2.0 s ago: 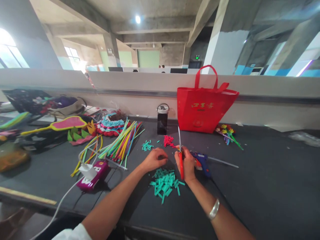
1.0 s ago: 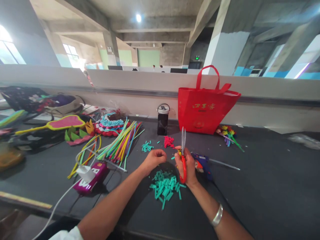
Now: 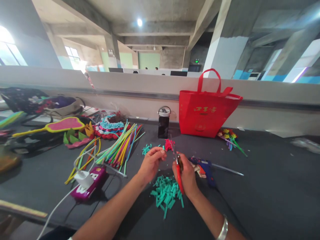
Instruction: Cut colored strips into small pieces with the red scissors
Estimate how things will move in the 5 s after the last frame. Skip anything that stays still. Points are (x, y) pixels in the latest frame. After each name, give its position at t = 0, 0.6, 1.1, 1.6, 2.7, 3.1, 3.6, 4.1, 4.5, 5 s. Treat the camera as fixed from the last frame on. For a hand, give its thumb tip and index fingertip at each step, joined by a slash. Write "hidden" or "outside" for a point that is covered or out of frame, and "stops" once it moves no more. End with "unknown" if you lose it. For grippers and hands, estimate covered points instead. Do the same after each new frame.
red-handled scissors: (178, 167) (172, 169) (173, 169) (185, 166) (182, 164) (172, 169) (172, 169) (172, 169) (173, 169) (182, 165)
short teal strip piece: (163, 148) (166, 153) (166, 153) (170, 156) (170, 154) (166, 149) (167, 153) stops
left hand: (165, 153)/(164, 152) (167, 155)/(166, 156) (167, 155)/(167, 155) (169, 160)/(168, 161) (169, 158)/(169, 158) (166, 154)/(165, 154) (168, 155)/(167, 155) (168, 155)/(167, 155) (168, 156)/(167, 156) (168, 157)/(167, 160)
right hand: (177, 163)/(175, 156) (174, 168)/(170, 160) (174, 168)/(169, 164) (176, 161)/(177, 154) (176, 161)/(176, 154) (172, 169)/(171, 159) (173, 168)/(170, 164) (173, 168)/(170, 164) (173, 169)/(170, 165) (176, 161)/(176, 155)

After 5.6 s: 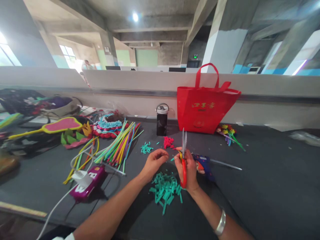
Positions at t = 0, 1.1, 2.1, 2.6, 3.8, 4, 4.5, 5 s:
red-handled scissors: (183, 160) (171, 167) (170, 166) (170, 167) (170, 167) (170, 167) (174, 166) (177, 164)
short teal strip piece: (173, 159) (164, 150) (166, 153) (166, 153) (164, 153) (165, 152) (164, 149) (162, 147)
left hand: (169, 158)/(169, 158) (163, 151)/(164, 156) (166, 154)/(165, 157) (166, 154)/(165, 157) (165, 154)/(164, 157) (165, 154)/(164, 157) (163, 151)/(164, 156) (163, 149)/(162, 151)
right hand: (177, 157)/(177, 151) (171, 166)/(168, 161) (172, 165)/(168, 162) (171, 165)/(168, 161) (170, 166)/(166, 161) (171, 166)/(166, 161) (171, 163)/(168, 157) (173, 160)/(172, 152)

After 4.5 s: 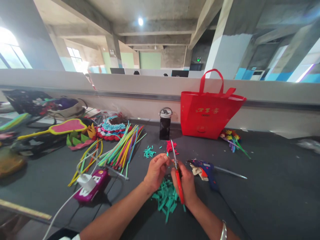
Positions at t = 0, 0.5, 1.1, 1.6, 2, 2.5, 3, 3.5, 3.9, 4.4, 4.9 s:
red-handled scissors: (177, 172) (180, 170) (188, 167) (187, 168) (180, 170) (173, 174) (173, 171) (176, 169) (186, 167) stops
short teal strip piece: (167, 155) (166, 152) (177, 161) (175, 165) (168, 154) (167, 152) (167, 155) (169, 155) (174, 161) (175, 164) (175, 166)
left hand: (167, 157)/(167, 162) (166, 155)/(166, 156) (175, 166)/(176, 167) (174, 168)/(175, 170) (168, 159)/(168, 160) (168, 158)/(166, 160) (166, 157)/(165, 158) (168, 159)/(167, 159) (170, 164)/(172, 165) (173, 167)/(174, 168) (175, 168)/(175, 168)
right hand: (174, 169)/(172, 162) (176, 166)/(175, 158) (181, 162)/(181, 155) (179, 163)/(179, 156) (176, 166)/(176, 158) (173, 170)/(172, 160) (176, 170)/(174, 159) (176, 166)/(175, 159) (177, 164)/(181, 155) stops

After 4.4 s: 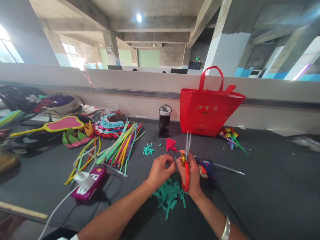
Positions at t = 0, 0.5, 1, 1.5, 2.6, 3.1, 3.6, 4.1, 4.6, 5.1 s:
red-handled scissors: (186, 163) (186, 163) (178, 166) (173, 168) (173, 169) (177, 166) (183, 160) (182, 160) (181, 162) (184, 161)
short teal strip piece: (175, 161) (175, 163) (166, 150) (167, 150) (167, 152) (167, 152) (152, 145) hidden hidden hidden
left hand: (173, 164)/(174, 165) (175, 165)/(175, 165) (167, 153)/(167, 156) (166, 153)/(166, 155) (167, 154)/(167, 155) (167, 155)/(167, 156) (151, 150)/(151, 150) (156, 159)/(161, 152) (157, 159)/(159, 152) (165, 166)/(165, 157)
right hand: (179, 160)/(181, 152) (179, 161)/(179, 152) (175, 164)/(176, 156) (174, 167)/(172, 159) (173, 167)/(171, 159) (175, 164)/(173, 159) (179, 158)/(179, 154) stops

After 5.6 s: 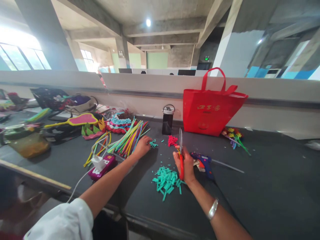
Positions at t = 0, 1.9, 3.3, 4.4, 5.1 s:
red-handled scissors: (181, 155) (183, 155) (174, 157) stops
left hand: (149, 144)/(154, 142) (158, 178)/(159, 178) (168, 145)/(168, 146) stops
right hand: (176, 153)/(176, 149) (178, 152)/(178, 148) (177, 159)/(173, 149) stops

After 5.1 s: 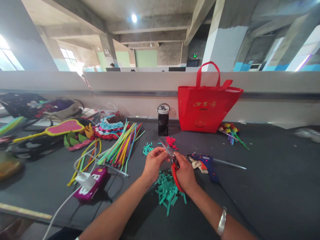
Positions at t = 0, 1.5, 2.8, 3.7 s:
red-handled scissors: (174, 164) (188, 157) (186, 156) (174, 165)
short teal strip piece: (167, 152) (177, 158) (177, 156) (165, 151)
left hand: (169, 152)/(167, 153) (174, 157)/(173, 159) (167, 163)/(173, 156) (165, 152)/(165, 153)
right hand: (177, 165)/(171, 155) (180, 155)/(181, 148) (182, 154)/(182, 148) (174, 164)/(172, 152)

